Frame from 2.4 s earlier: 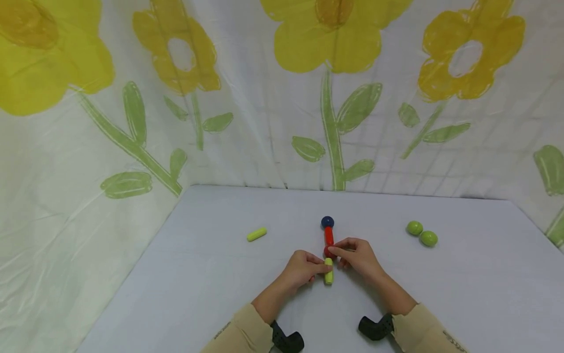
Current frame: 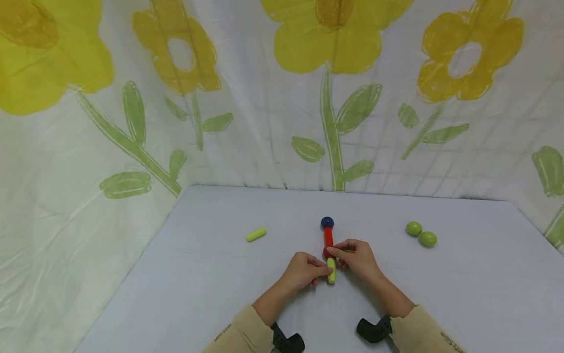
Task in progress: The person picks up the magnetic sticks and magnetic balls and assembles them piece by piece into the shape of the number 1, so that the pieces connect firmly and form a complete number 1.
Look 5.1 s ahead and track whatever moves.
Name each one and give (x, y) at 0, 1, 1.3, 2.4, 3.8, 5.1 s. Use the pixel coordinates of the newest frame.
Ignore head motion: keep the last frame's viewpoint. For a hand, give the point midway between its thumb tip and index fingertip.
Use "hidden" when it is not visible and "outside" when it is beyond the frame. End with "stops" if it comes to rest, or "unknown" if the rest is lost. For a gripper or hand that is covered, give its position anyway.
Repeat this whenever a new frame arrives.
right hand: (327, 250) (327, 249) (326, 248) (354, 241) (426, 235) (433, 239)

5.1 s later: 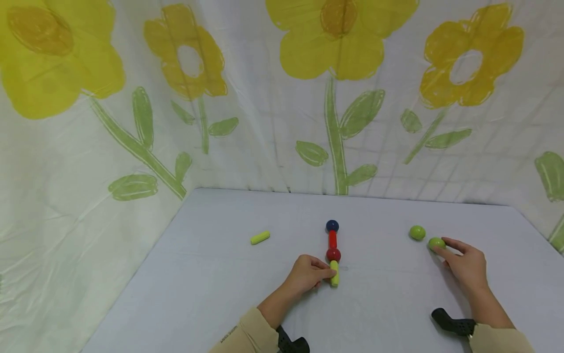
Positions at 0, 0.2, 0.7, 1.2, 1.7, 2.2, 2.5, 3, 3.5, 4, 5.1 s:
green magnetic ball: (436, 245) (436, 245) (435, 246) (430, 244) (423, 249) (411, 254) (398, 263) (371, 277) (354, 289) (345, 294) (337, 293)
right hand: (437, 243) (436, 244) (436, 245) (431, 243) (424, 246) (411, 253) (396, 261) (368, 274) (351, 285) (341, 289) (334, 289)

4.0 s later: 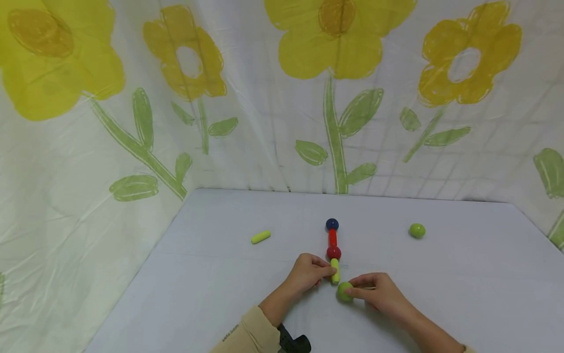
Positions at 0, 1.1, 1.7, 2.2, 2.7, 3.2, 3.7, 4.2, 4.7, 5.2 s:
left hand: (331, 271) (331, 270) (330, 270) (331, 270) (330, 270) (325, 263) (276, 230) (258, 225) (256, 229) (256, 232)

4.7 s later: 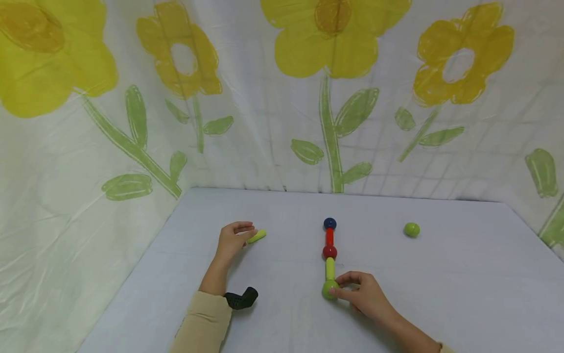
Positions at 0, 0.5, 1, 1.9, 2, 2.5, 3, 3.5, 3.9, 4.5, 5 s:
yellow-green magnetic stick: (256, 236) (257, 236) (257, 236) (256, 235) (256, 235) (255, 233) (251, 228) (258, 230) (267, 235) (279, 236) (293, 248)
left hand: (251, 228) (252, 232) (251, 234) (253, 236) (253, 237) (251, 234) (249, 229) (256, 231) (264, 233) (278, 235) (289, 247)

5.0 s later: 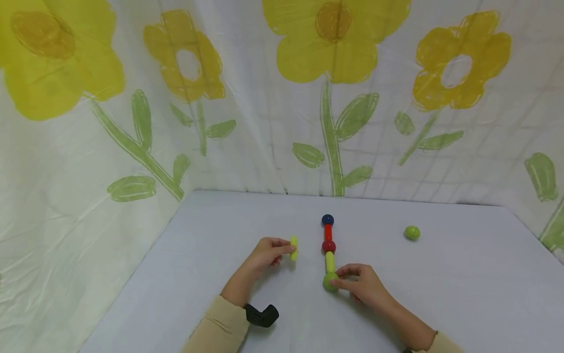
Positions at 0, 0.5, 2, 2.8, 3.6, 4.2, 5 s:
red magnetic ball: (329, 247) (328, 243) (326, 235) stops
yellow-green magnetic stick: (330, 262) (329, 259) (327, 249) stops
green magnetic ball: (331, 281) (330, 277) (327, 265) stops
yellow-green magnetic stick: (293, 249) (300, 256) (323, 286) (324, 285) (324, 284) (328, 285) (329, 286)
left hand: (290, 248) (297, 255) (322, 284) (322, 283) (319, 287) (323, 289) (326, 288)
right hand: (329, 279) (327, 274) (325, 264) stops

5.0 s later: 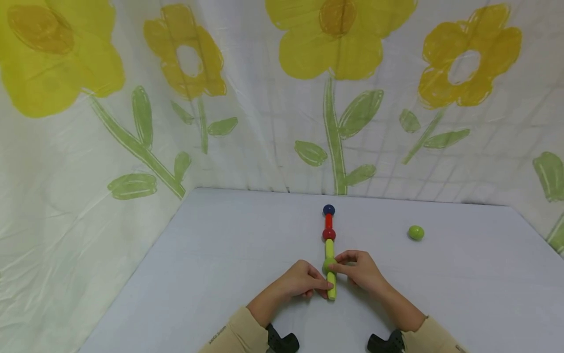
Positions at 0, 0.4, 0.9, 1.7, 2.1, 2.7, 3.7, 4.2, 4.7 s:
right hand: (328, 264) (328, 263) (328, 264) (328, 264) (331, 260) (351, 251) (384, 227) (399, 222) (412, 221)

